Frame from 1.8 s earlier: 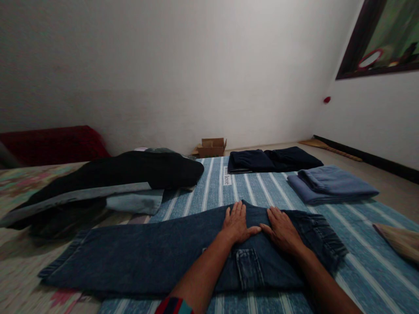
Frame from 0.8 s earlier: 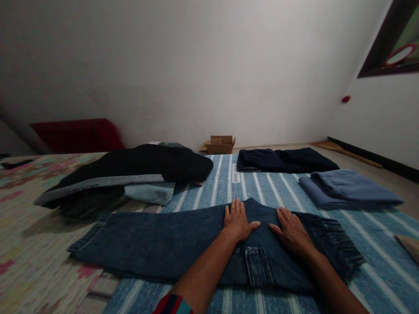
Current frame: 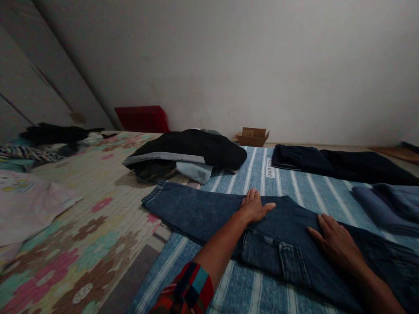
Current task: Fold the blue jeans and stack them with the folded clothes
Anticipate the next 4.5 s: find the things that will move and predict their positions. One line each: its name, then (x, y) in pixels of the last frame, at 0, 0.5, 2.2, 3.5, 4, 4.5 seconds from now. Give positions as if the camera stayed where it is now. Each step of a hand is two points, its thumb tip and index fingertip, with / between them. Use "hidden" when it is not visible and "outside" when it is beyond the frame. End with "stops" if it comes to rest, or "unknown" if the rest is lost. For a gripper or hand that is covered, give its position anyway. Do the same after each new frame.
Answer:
left hand: (275, 205)/(258, 192) (245, 210)/(235, 195) (240, 233)/(230, 212) (152, 196)/(147, 200) (154, 194)/(152, 196) (160, 194)/(153, 194)
right hand: (311, 231)/(318, 219) (313, 231)/(319, 219) (321, 242)/(315, 232) unknown

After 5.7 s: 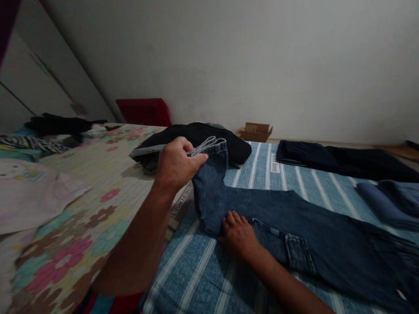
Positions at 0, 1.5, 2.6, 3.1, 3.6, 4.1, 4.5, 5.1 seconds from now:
blue denim cargo jeans: (285, 229) (311, 236) (306, 233) (305, 233) (311, 230) stops
left hand: (205, 155)/(193, 155) (287, 244)/(290, 242) (273, 243)/(278, 241) (274, 236)/(275, 234) (260, 217)/(250, 200) (260, 224)/(247, 201) (259, 219)/(245, 200) unknown
right hand: (220, 236)/(222, 221) (289, 214)/(285, 201) (290, 216)/(289, 201) (291, 216)/(294, 202) (264, 233)/(272, 212) (260, 243)/(270, 219) stops

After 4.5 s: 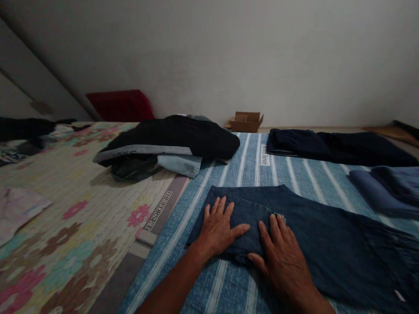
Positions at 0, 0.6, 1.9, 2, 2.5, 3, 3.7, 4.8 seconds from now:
right hand: (250, 254)/(259, 225) (250, 253)/(259, 224) (248, 253)/(259, 223) (248, 252)/(259, 223) (256, 247)/(259, 221) (260, 250)/(261, 222) (261, 253)/(263, 220) (262, 255)/(261, 222)

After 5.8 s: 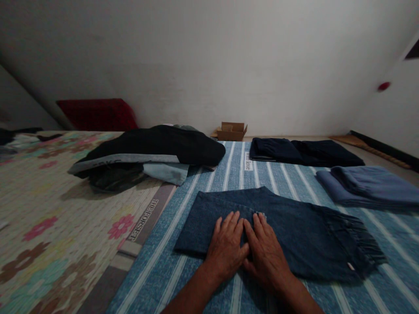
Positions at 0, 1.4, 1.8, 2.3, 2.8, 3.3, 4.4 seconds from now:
right hand: (248, 253)/(245, 223) (248, 254)/(244, 224) (248, 254)/(244, 222) (256, 254)/(258, 222) (337, 229)/(348, 221) (350, 222)/(367, 225) (356, 223)/(356, 225)

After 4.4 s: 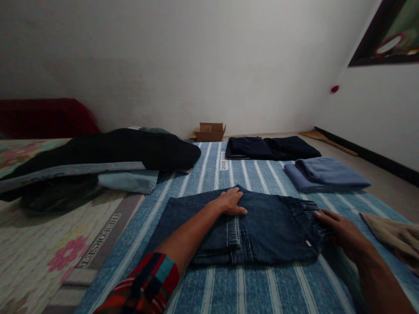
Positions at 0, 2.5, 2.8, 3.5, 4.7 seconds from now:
blue denim cargo jeans: (245, 227) (208, 229) (208, 233) (195, 231) (194, 230)
right hand: (314, 211)/(316, 211) (190, 212)/(186, 205) (185, 221)/(181, 216) (207, 247)/(208, 228) (241, 248)/(243, 228)

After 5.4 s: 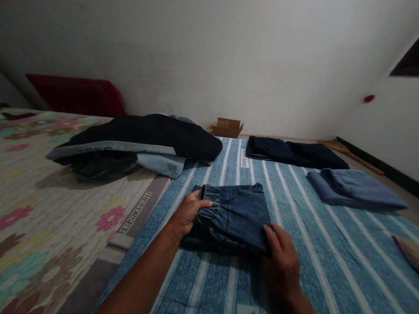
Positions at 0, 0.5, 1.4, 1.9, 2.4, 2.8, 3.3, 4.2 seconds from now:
left hand: (215, 204)/(215, 194) (211, 209)/(210, 197) (208, 210)/(207, 197) (208, 212)/(207, 198) (207, 213)/(207, 200) (206, 214)/(207, 199) (206, 214)/(208, 198) (207, 211)/(207, 196)
right hand: (270, 251)/(264, 227) (269, 249)/(255, 230) (268, 249)/(254, 234) (269, 249)/(255, 234) (267, 252)/(254, 236) stops

